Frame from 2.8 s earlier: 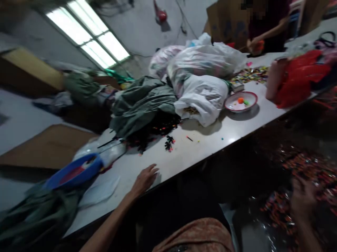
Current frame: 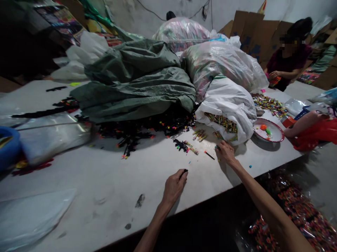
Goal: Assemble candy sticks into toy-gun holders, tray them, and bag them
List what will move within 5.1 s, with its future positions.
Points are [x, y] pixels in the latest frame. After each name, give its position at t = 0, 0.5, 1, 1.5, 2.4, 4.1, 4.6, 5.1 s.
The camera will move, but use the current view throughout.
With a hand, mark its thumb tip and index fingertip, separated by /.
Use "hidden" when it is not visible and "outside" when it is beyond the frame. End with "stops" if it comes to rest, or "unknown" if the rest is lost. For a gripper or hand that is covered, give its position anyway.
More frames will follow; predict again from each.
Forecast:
black toy-gun holder: [183, 174] [189, 178] [188, 179] [172, 180] [150, 182] stops
black toy-gun holder: [181, 146] [181, 146] [181, 146] [181, 146] [173, 165] [121, 163] stops
wrapped candy stick: [217, 148] [198, 171] [195, 174] [184, 177] hidden [173, 171] stops
yellow wrapped candy stick: [192, 148] [192, 148] [192, 148] [192, 148] [189, 169] [140, 163] stops
wrapped candy stick: hidden hidden hidden hidden hidden hidden [194, 135] [197, 149]
left hand: [187, 173]/[188, 174] [193, 177]/[196, 177] [191, 180]/[195, 178] [178, 178]/[181, 174] [182, 162]/[179, 165] [123, 165]/[97, 164] [179, 134]/[182, 130] [177, 152]/[176, 148]
right hand: [217, 148]/[216, 148] [198, 169]/[199, 168] [199, 174]/[195, 172] [197, 164]/[194, 161] [190, 171]/[192, 169] [187, 143]/[186, 143] [192, 146]/[192, 146] [196, 150]/[196, 152]

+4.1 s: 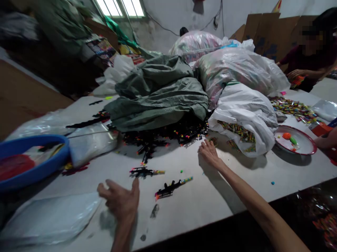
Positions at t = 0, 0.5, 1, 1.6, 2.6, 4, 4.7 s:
black toy-gun holder: hidden hidden [190, 152] [195, 181] [180, 185] [183, 186] [179, 186]
wrapped candy stick: hidden [208, 143] [212, 159] [208, 169] [201, 192] [196, 197] [198, 202]
left hand: [142, 173]/[121, 170] [193, 141]/[195, 137] [191, 161]/[190, 157] [202, 183]/[202, 179] [178, 174]/[178, 172] [190, 182]/[186, 182] [188, 183]/[181, 180]
right hand: [201, 152]/[200, 151] [206, 154]/[206, 155] [210, 160]/[210, 161] [207, 171]/[207, 171] [204, 192]/[202, 190] [199, 204]/[195, 199] [198, 207]/[193, 202]

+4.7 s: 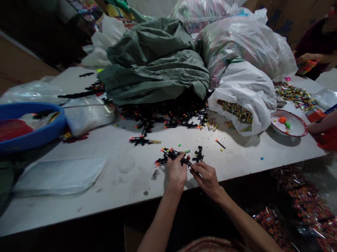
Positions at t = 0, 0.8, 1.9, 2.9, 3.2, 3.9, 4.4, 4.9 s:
black toy-gun holder: [175, 155] [140, 164] [176, 154] [172, 156] [172, 156] [152, 150] stops
black toy-gun holder: hidden [169, 155] [182, 159] [182, 157] [182, 158] [163, 164] stops
black toy-gun holder: hidden hidden [194, 147] [194, 147] [194, 147] [194, 147] [194, 143] [182, 147]
wrapped candy stick: [193, 168] hidden hidden hidden hidden [174, 158] [165, 152] [165, 152]
wrapped candy stick: hidden hidden [209, 125] [197, 157] [196, 161] [181, 162] hidden hidden
wrapped candy stick: hidden hidden hidden hidden hidden hidden [209, 122] [199, 148]
left hand: [184, 153]/[177, 151] [147, 156]/[145, 159] [184, 158]/[183, 154] [191, 159]/[187, 155] [190, 160]/[186, 156] [161, 154]/[156, 151] [193, 147]/[195, 145] [191, 149]/[186, 146]
right hand: [193, 172]/[188, 167] [186, 164]/[186, 149] [211, 133]/[208, 130] [198, 160]/[195, 157] [196, 163]/[193, 163] [181, 162]/[185, 153] [213, 125]/[213, 124] [201, 151]/[198, 152]

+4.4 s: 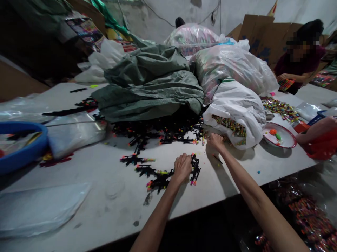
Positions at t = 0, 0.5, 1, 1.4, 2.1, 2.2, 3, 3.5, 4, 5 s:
black toy-gun holder: [192, 160] [180, 167] [176, 174] [176, 174] [167, 177] [166, 176] [130, 173] stops
black toy-gun holder: [195, 172] [195, 172] [195, 172] [195, 172] [195, 172] [195, 172] [195, 171] [199, 169] [199, 174] [167, 185]
wrapped candy stick: [206, 137] [197, 167] [197, 173] [197, 174] [185, 180] [182, 181] [146, 179] stops
wrapped candy stick: hidden hidden hidden hidden hidden hidden [203, 140] [205, 165] [204, 170] [179, 180]
left hand: [190, 164]/[193, 161] [189, 167]/[184, 164] [188, 175]/[184, 172] [188, 175]/[183, 171] [180, 179]/[175, 176] [178, 178]/[172, 176] [191, 169]/[188, 165] [201, 169]/[203, 167] [200, 175]/[201, 176] [187, 143]/[191, 141]
right hand: [209, 140]/[210, 138] [199, 169]/[196, 170] [200, 174]/[196, 178] [199, 176]/[195, 174] [185, 183]/[188, 182] [181, 184]/[187, 183] [204, 143]/[203, 139] [207, 163]/[207, 160] [205, 171]/[203, 170] [207, 136]/[205, 135]

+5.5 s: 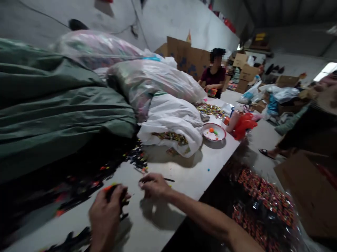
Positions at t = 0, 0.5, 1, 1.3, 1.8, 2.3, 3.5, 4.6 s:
black toy-gun holder: [117, 195] [118, 223] [116, 235] [111, 239] [60, 251] stops
black toy-gun holder: hidden hidden hidden hidden hidden [130, 182] [126, 242] outside
wrapped candy stick: [141, 183] [139, 232] [133, 245] [132, 246] hidden hidden [100, 237] [100, 237]
wrapped candy stick: hidden hidden hidden hidden [157, 167] [138, 173] [133, 231] [138, 251]
left hand: [124, 185]/[122, 185] [92, 214]/[104, 225] [76, 233]/[99, 237] [67, 240]/[94, 242] [128, 170]/[128, 168] [124, 190]/[124, 179] [131, 238]/[139, 229] outside
right hand: [139, 187]/[137, 185] [136, 237]/[135, 235] [135, 247]/[131, 244] outside [157, 169]/[155, 168] [132, 175]/[139, 173] [136, 229]/[132, 233] [142, 251]/outside

